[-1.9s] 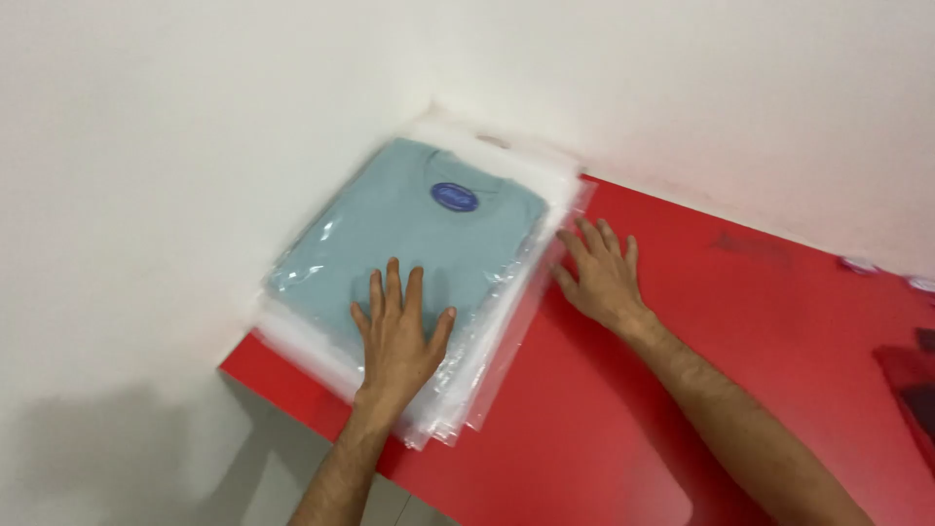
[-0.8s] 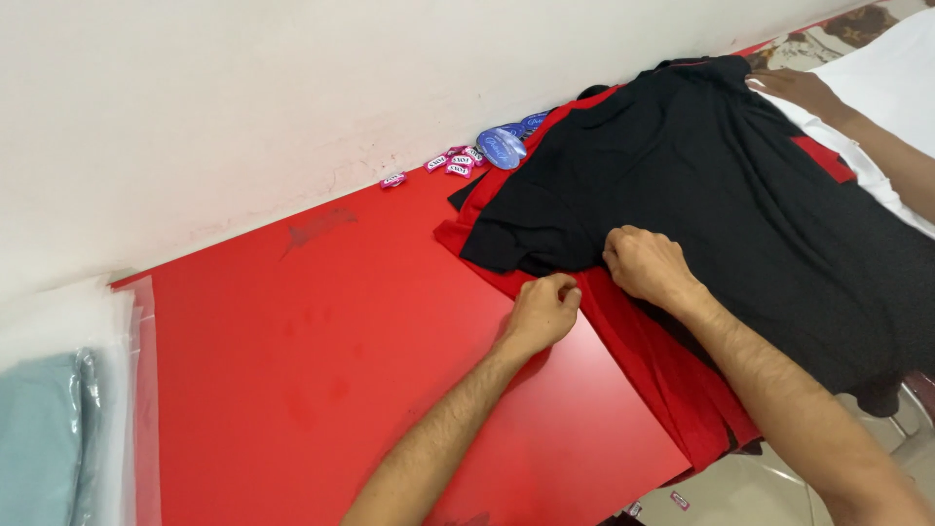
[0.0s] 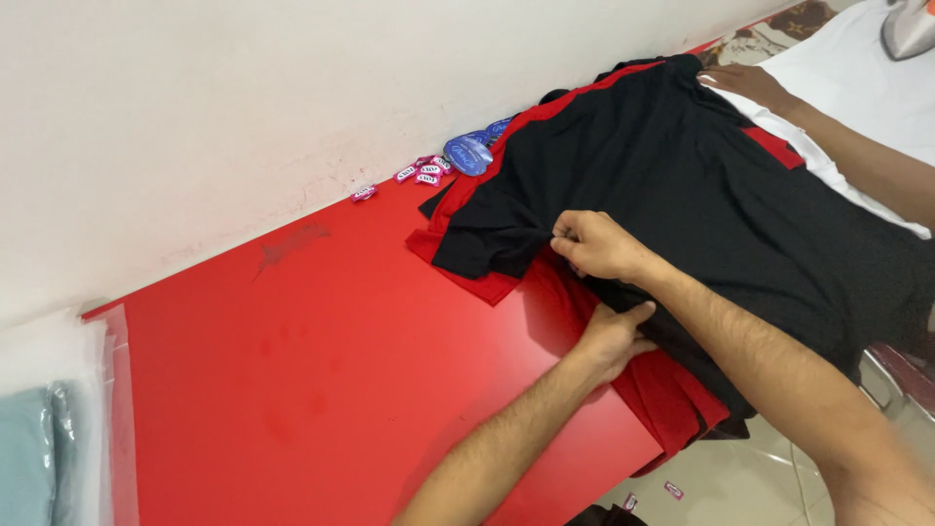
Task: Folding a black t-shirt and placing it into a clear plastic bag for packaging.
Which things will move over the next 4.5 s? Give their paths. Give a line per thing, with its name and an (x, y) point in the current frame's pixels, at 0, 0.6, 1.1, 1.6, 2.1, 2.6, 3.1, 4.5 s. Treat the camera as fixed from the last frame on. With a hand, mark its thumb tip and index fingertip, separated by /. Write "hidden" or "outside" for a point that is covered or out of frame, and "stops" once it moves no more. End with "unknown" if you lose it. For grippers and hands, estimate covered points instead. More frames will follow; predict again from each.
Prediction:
black t-shirt: (701, 226) (571, 342) (387, 398) (369, 391) (367, 335) (361, 341) (374, 329) (353, 309)
left hand: (659, 297)/(646, 293) (414, 397)/(430, 380) (214, 382)/(200, 376) (112, 391)/(106, 384) (305, 353)/(265, 335) (275, 405)/(253, 358) (199, 309)/(177, 285) (316, 455)/(325, 449)
right hand: (555, 241)/(557, 247) (455, 261)/(456, 270) (413, 238)/(406, 215) (473, 221)/(470, 208) (489, 211)/(509, 176) (577, 264)/(572, 253) (463, 166)/(481, 154) (556, 381)/(557, 374)

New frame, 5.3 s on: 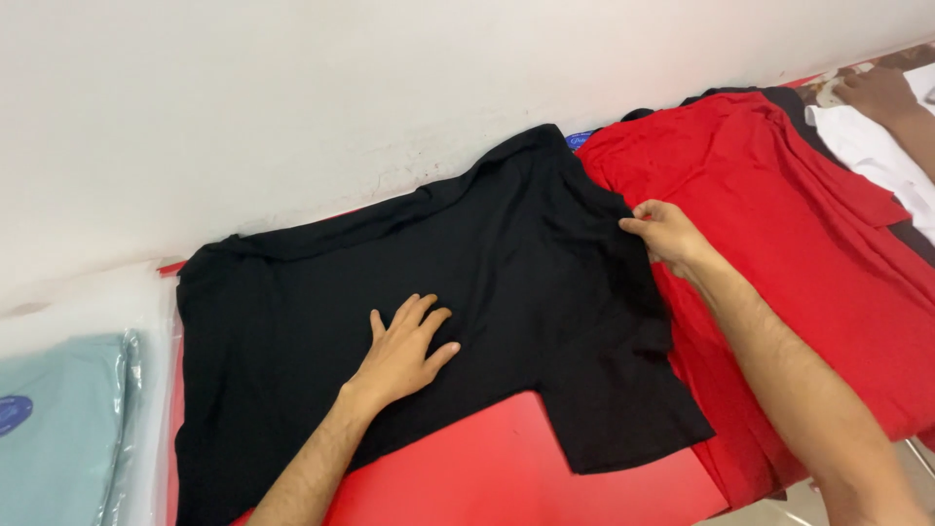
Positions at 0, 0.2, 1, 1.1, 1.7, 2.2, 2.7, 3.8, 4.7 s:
black t-shirt: (438, 285) (448, 287) (429, 317) (422, 309) (422, 318) (413, 315) (408, 288) (425, 355) (427, 362)
left hand: (455, 347)/(448, 316) (467, 342)/(461, 310) (388, 437)/(371, 380) (374, 481)/(371, 439) (252, 502)/(263, 483) (235, 511)/(236, 487) (216, 375)/(217, 367) (211, 491)/(217, 459) (197, 451)/(203, 443)
right hand: (620, 221)/(630, 220) (646, 231)/(648, 215) (644, 269)/(660, 225) (646, 297)/(653, 254) (678, 358)/(661, 346) (678, 405)/(644, 378) (605, 203)/(597, 202) (672, 309)/(690, 313) (608, 226)/(610, 227)

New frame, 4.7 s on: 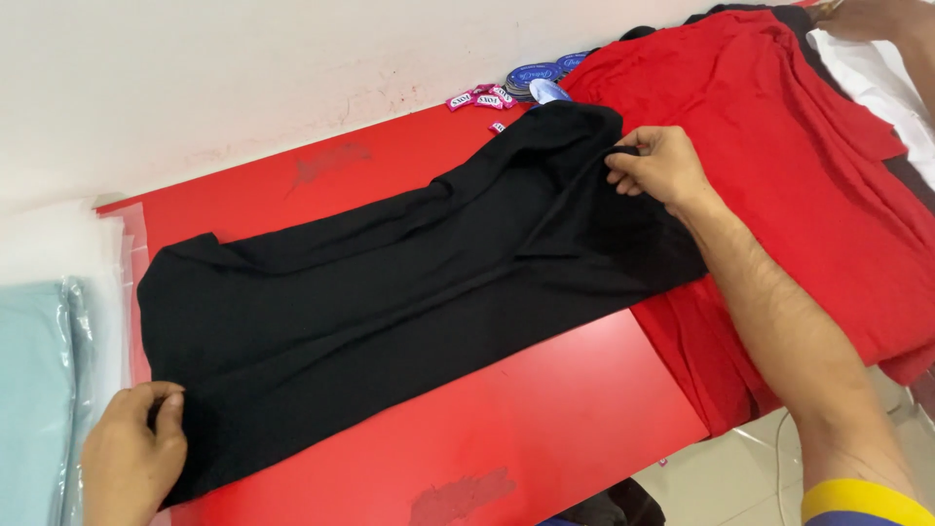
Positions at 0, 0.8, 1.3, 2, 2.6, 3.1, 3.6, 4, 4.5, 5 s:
left hand: (172, 403)/(178, 395) (538, 269)/(536, 220) (506, 214)/(508, 202) (531, 218)/(545, 205) (544, 296)/(547, 279) (540, 254)/(527, 236) (541, 247)/(524, 246) (535, 256)/(526, 238) (585, 294)/(567, 252) (513, 333)/(496, 281)
right hand: (610, 159)/(612, 160) (607, 173)/(609, 139) (665, 245)/(665, 229) (610, 190)/(611, 179) (637, 204)/(626, 198) (556, 265)/(566, 215) (627, 193)/(626, 176) (602, 196)/(609, 186) (579, 261)/(569, 222) (614, 258)/(592, 219)

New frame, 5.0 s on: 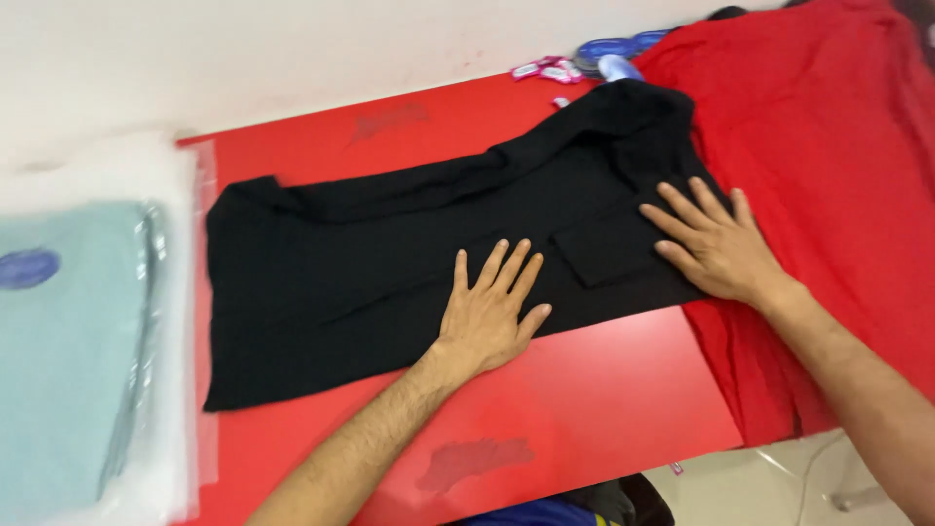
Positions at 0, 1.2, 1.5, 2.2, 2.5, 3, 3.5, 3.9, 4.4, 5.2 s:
black t-shirt: (453, 263) (447, 263) (462, 242) (473, 259) (466, 264) (468, 256) (478, 246) (485, 255) (489, 258) (476, 259)
left hand: (547, 309)/(537, 255) (332, 338)/(307, 302) (336, 336)/(323, 293) (327, 220)/(346, 202) (310, 208)/(322, 199) (302, 211)/(310, 202) (270, 187)/(268, 184) (248, 243)/(250, 213) (227, 266)/(230, 250) (290, 294)/(289, 254)
right hand: (663, 249)/(646, 206) (486, 314)/(460, 268) (425, 331)/(405, 297) (505, 178)/(482, 178) (523, 177)/(514, 158) (589, 85)/(589, 83) (644, 15)/(637, 6) (678, 150)/(661, 126) (701, 166)/(664, 138) (677, 203)/(643, 180)

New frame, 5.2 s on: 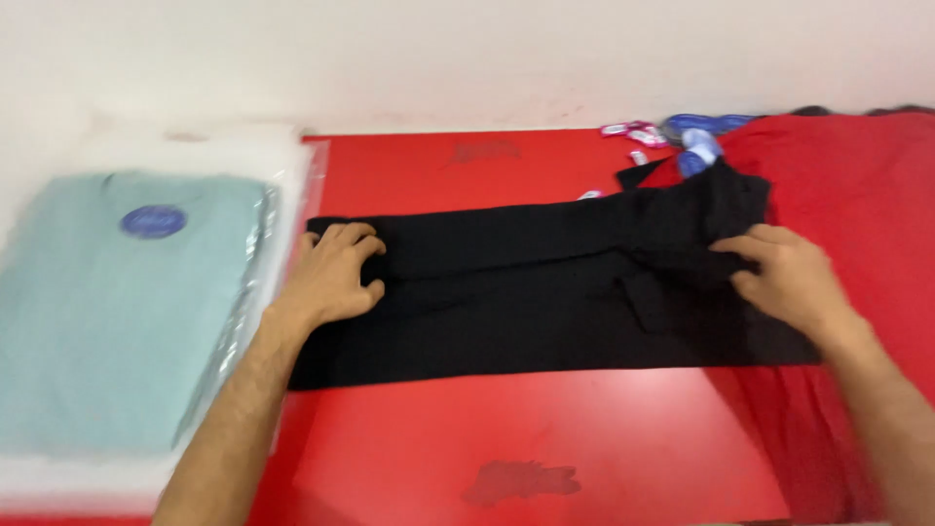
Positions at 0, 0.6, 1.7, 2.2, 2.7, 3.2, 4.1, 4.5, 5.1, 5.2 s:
black t-shirt: (548, 289) (539, 291) (534, 290) (537, 285) (542, 280) (536, 284) (544, 279) (549, 278) (554, 272) (556, 270)
left hand: (377, 287)/(382, 252) (689, 246)/(699, 228) (689, 184)/(689, 179) (709, 212)/(707, 209) (716, 234)/(716, 229) (681, 270)/(723, 231) (704, 226)/(704, 234) (685, 191)/(693, 215) (688, 234)/(709, 221) (687, 230)/(715, 213)
right hand: (747, 274)/(716, 246) (736, 225)/(727, 203) (758, 173)/(756, 168) (766, 182)/(760, 176) (714, 185)/(719, 198) (759, 201)/(762, 188) (760, 181)/(759, 170) (676, 270)/(692, 225) (780, 231)/(750, 226) (775, 235)/(742, 225)

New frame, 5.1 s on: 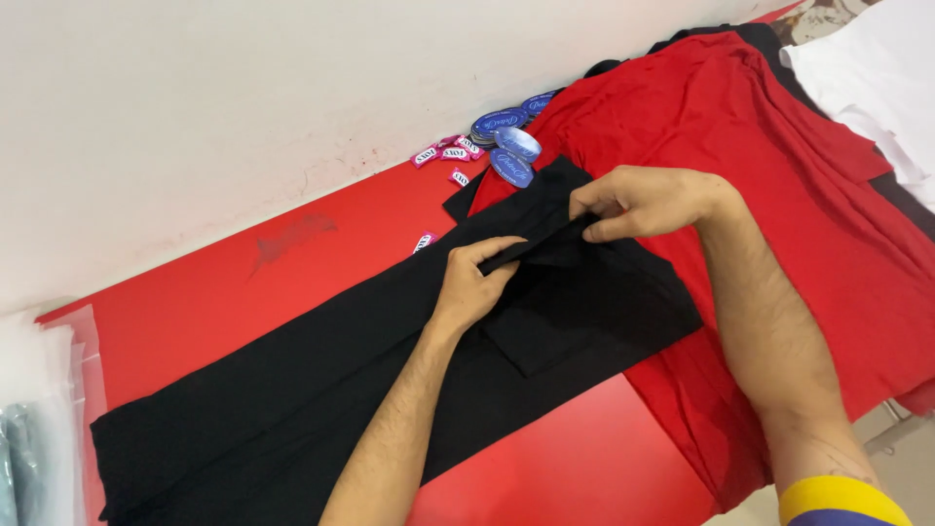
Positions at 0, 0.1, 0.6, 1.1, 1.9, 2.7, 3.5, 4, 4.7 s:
black t-shirt: (394, 365) (394, 364) (398, 369) (397, 366) (394, 368) (395, 370) (387, 384) (405, 373) (414, 373)
left hand: (517, 260)/(529, 241) (512, 259)/(529, 234) (518, 257)/(519, 217) (508, 254)/(514, 229) (468, 243)/(459, 224) (454, 235)/(451, 230) (495, 272)/(474, 235) (384, 343)/(365, 310) (156, 443)/(101, 425)
right hand: (593, 234)/(566, 235) (589, 240)/(558, 237) (581, 220)/(557, 215) (574, 235)/(558, 217) (582, 149)/(572, 138) (562, 144)/(566, 150) (512, 239)/(518, 198) (479, 298)/(472, 249) (467, 317)/(460, 259)

